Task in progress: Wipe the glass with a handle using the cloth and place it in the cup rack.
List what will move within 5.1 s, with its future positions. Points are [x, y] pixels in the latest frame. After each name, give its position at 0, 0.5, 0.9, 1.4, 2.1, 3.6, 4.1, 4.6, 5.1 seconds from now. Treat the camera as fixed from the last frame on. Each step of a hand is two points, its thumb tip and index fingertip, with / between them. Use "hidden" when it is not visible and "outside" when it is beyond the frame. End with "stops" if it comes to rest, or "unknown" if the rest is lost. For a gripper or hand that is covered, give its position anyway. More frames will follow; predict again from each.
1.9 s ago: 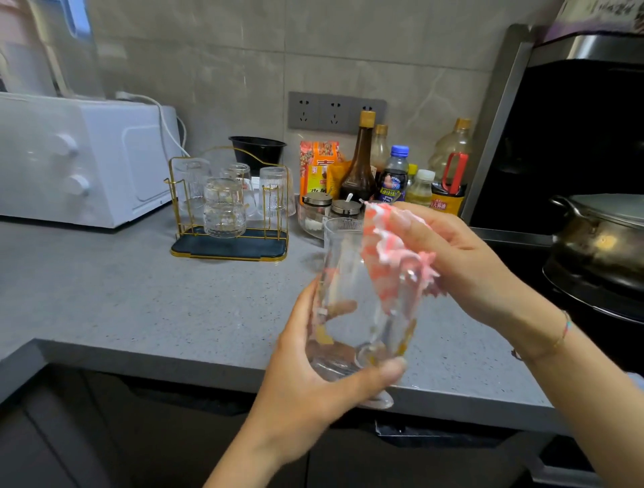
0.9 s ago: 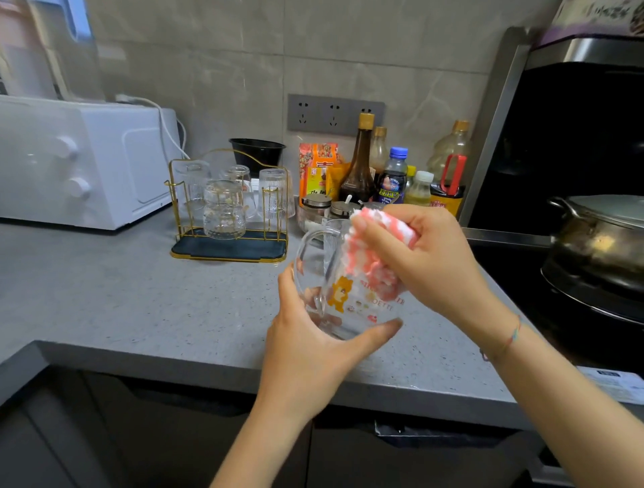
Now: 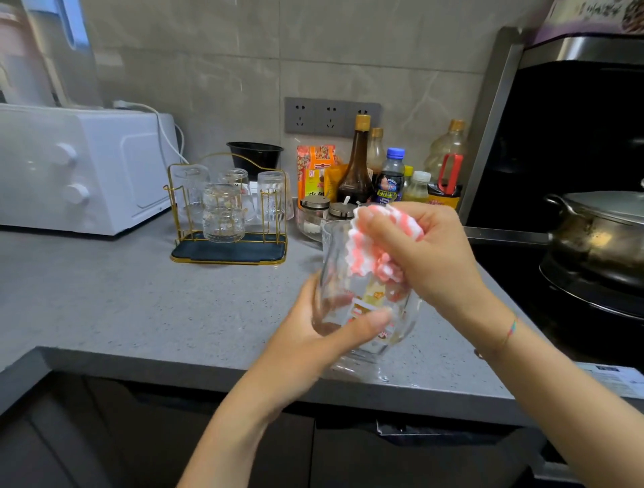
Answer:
clear glass mug with handle and cartoon prints: [366, 300] [330, 318] [284, 297] [264, 306] [222, 272] [131, 163] [161, 189] [176, 216] [175, 217]
pink and white striped cloth: [380, 241] [371, 269] [382, 280] [358, 322] stops
left hand: [387, 321]/[358, 262] [304, 343]/[347, 298] [274, 307]/[305, 287] [241, 279]/[281, 295] [184, 217]/[253, 253] [76, 110]/[134, 161] [131, 162]/[152, 178] [147, 196]/[166, 206] [140, 197]/[162, 208]
right hand: [360, 210]/[371, 249] [374, 248]/[355, 281] [368, 255]/[363, 282] [348, 290]/[352, 283] [217, 270]/[216, 180] [120, 138]/[127, 107] [146, 170]/[157, 143] [156, 193]/[172, 169] [155, 191]/[173, 169]

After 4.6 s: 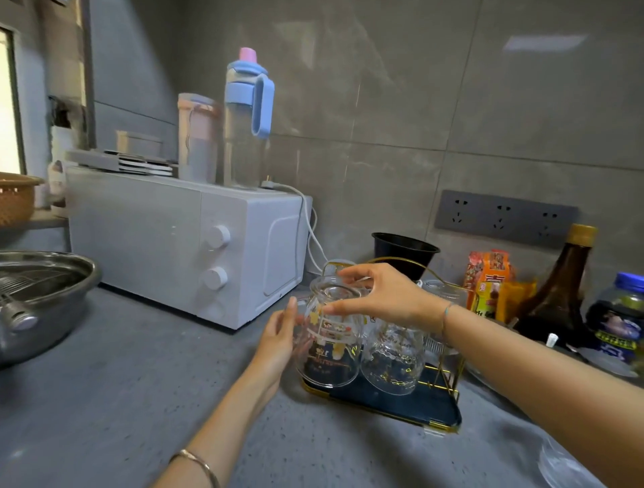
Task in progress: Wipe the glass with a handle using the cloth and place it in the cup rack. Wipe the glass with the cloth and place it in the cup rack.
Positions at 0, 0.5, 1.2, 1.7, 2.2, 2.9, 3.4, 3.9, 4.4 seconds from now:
ribbed clear glass tumbler: [569, 466] [569, 466] [569, 466] [569, 466] [569, 466] [569, 466] [569, 466] [592, 437] [618, 432]
left hand: [296, 299]/[309, 310] [292, 301]/[305, 312] [321, 364]/[306, 367] outside outside outside outside outside/[539, 400] outside/[599, 405]
right hand: [323, 308]/[333, 270] [323, 306]/[335, 270] [458, 395]/[432, 304] outside outside outside outside outside outside

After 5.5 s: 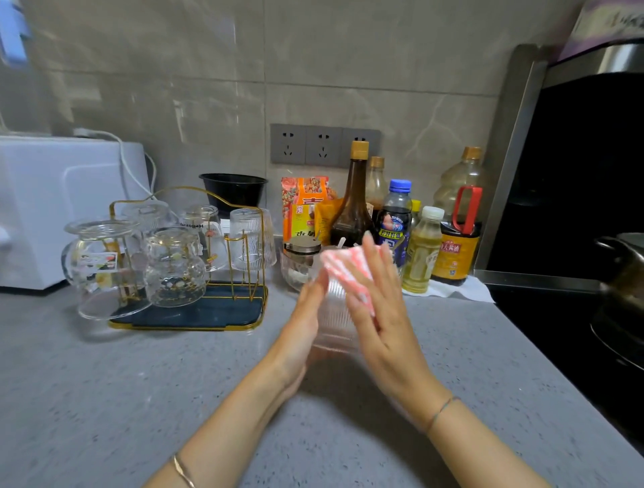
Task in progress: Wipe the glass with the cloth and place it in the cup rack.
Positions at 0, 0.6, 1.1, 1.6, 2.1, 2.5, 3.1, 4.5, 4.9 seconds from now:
pink and white striped cloth: [349, 274] [312, 312] [365, 277] [305, 310] [349, 281] [302, 313] [369, 271] [320, 298] [350, 282]
ribbed clear glass tumbler: [337, 305] [316, 279] [349, 316] [307, 279] [338, 314] [299, 279] [343, 307] [324, 271] [340, 286]
left hand: [330, 268]/[344, 265] [287, 259]/[348, 277] [327, 279]/[360, 285] [280, 256]/[339, 275] [330, 278]/[364, 282] [268, 255]/[332, 269] [333, 279]/[366, 291] [300, 261]/[346, 267] [328, 275]/[365, 280]
right hand: [349, 287]/[346, 241] [301, 341]/[288, 296] [362, 288]/[348, 251] [305, 333]/[283, 298] [346, 295]/[334, 254] [304, 335]/[281, 300] [369, 284]/[369, 239] [320, 318]/[305, 277] [342, 296]/[335, 258]

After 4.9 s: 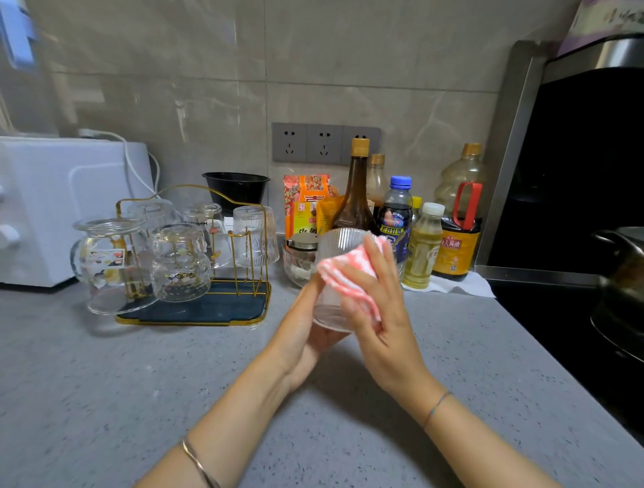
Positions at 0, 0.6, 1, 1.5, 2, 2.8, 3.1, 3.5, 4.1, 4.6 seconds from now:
pink and white striped cloth: [351, 275] [329, 289] [346, 280] [351, 275] [334, 286] [344, 325] [376, 267] [323, 345] [379, 251] [318, 394]
ribbed clear glass tumbler: [342, 280] [317, 268] [334, 276] [336, 279] [327, 274] [337, 261] [346, 316] [313, 300] [343, 316] [310, 290]
left hand: [330, 268]/[366, 273] [304, 255]/[341, 264] [320, 260]/[345, 266] [317, 265]/[357, 272] [310, 260]/[349, 271] [317, 239]/[382, 267] [316, 281]/[387, 289] [290, 267]/[368, 287] [297, 278]/[377, 293] [280, 269]/[367, 291]
right hand: [344, 289]/[337, 252] [329, 308]/[334, 257] [341, 296]/[334, 253] [350, 292]/[342, 247] [330, 305]/[316, 264] [329, 362]/[322, 289] [366, 299]/[359, 217] [312, 397]/[318, 283] [370, 283]/[358, 208] [306, 450]/[299, 333]

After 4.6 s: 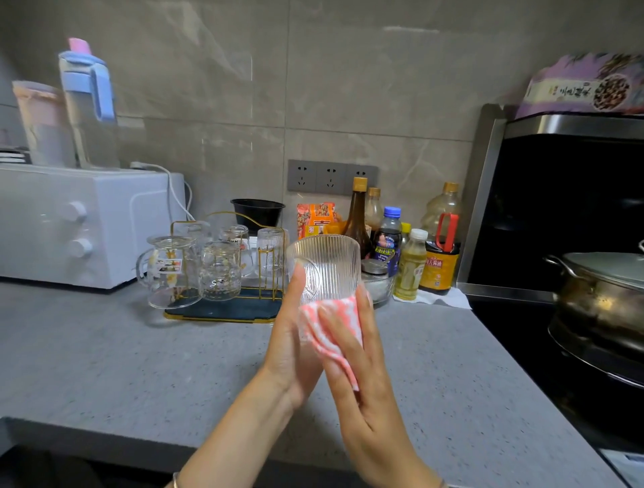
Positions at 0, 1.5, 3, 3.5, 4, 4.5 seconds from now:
pink and white striped cloth: [332, 330] [361, 288] [366, 335] [361, 329] [356, 328] [356, 322]
ribbed clear glass tumbler: [325, 285] [342, 329] [359, 333] [353, 324] stops
left hand: [312, 269]/[360, 289] [343, 309]/[354, 316] [350, 296]/[342, 310] [340, 296]/[338, 300] [326, 284]/[354, 307] [341, 301]/[330, 283]
right hand: [326, 355]/[323, 300] [349, 274]/[335, 280] [352, 380]/[332, 344] [350, 370]/[335, 337] [344, 348]/[338, 335] [337, 350]/[326, 310]

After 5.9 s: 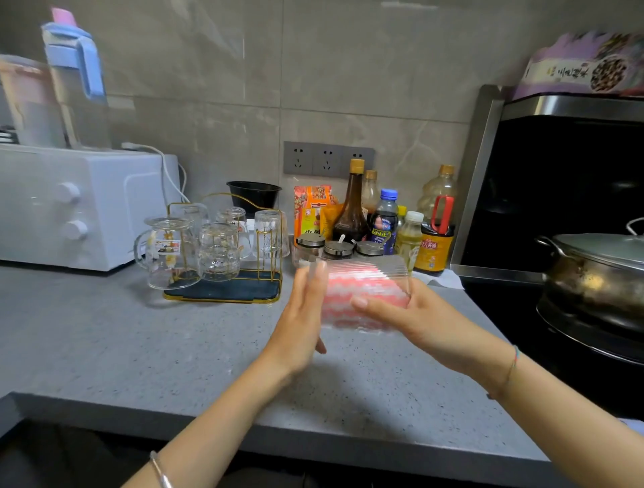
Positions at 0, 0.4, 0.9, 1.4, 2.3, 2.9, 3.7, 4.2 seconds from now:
pink and white striped cloth: [362, 297] [357, 303] [361, 296] [364, 293] [356, 295] [363, 294] [372, 309] [367, 293]
ribbed clear glass tumbler: [359, 294] [349, 297] [356, 295] [346, 293] [344, 293] [361, 298] [370, 307] [357, 294]
left hand: [323, 270]/[335, 258] [322, 264]/[333, 274] [332, 276]/[334, 240] [334, 273]/[329, 265] [325, 257]/[330, 269] [314, 255]/[356, 254] [344, 288]/[349, 258] [330, 265]/[341, 268]
right hand: [350, 299]/[339, 291] [331, 323]/[328, 312] [354, 284]/[335, 278] [341, 321]/[341, 288] [334, 325]/[341, 302] [353, 301]/[345, 284] [365, 304]/[344, 282] [346, 313]/[357, 289]

